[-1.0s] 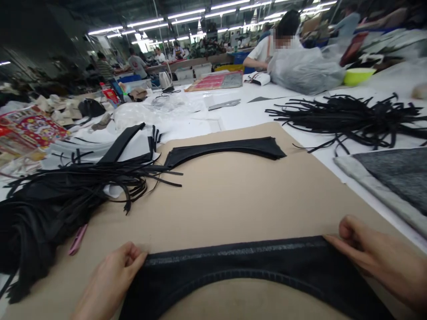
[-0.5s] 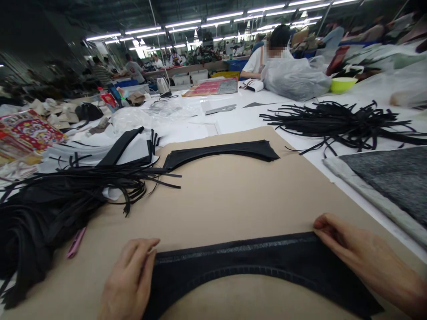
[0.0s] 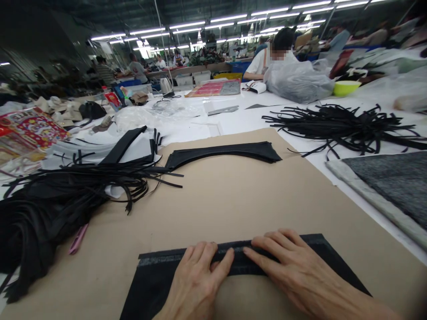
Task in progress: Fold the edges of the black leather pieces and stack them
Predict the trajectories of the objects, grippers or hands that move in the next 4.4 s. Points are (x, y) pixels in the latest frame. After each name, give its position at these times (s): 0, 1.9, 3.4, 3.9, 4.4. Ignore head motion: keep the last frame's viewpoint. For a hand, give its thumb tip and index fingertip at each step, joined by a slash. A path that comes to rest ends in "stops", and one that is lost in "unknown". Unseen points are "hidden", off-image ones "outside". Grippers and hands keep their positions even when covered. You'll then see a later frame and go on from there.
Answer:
black leather piece with arched cutout: (239, 260) (205, 267) (194, 273) stops
left hand: (212, 264)/(232, 249) (138, 288)/(162, 263) (154, 287)/(163, 266) (155, 287)/(163, 265) (149, 284)/(161, 259)
right hand: (271, 261)/(243, 253) (232, 251)/(219, 251) (179, 252)/(173, 266) (182, 255)/(175, 272) (185, 262)/(171, 267)

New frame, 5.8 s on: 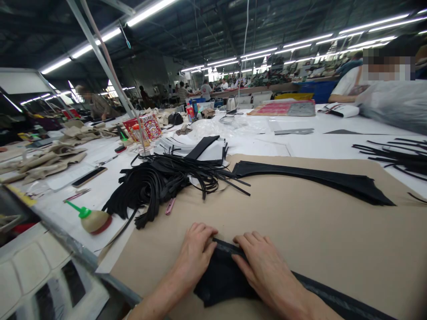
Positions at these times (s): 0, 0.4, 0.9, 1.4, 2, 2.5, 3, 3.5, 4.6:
black leather piece with arched cutout: (284, 284) (284, 287) (285, 287) (285, 287) (285, 288) (279, 287) (272, 282) (274, 284) (292, 289)
left hand: (212, 242)/(220, 236) (215, 245)/(221, 245) (216, 240)/(224, 246) (220, 246)/(223, 249) (217, 253)/(223, 247) (223, 259)/(239, 249) (225, 262)/(243, 256) (233, 265)/(251, 261) (252, 273)/(276, 270)
right hand: (238, 253)/(233, 249) (238, 251)/(235, 252) (241, 248)/(233, 252) (246, 259)/(236, 259) (244, 262)/(236, 263) (242, 260)/(235, 259) (263, 271)/(260, 273) (270, 277)/(262, 271) (310, 296)/(298, 284)

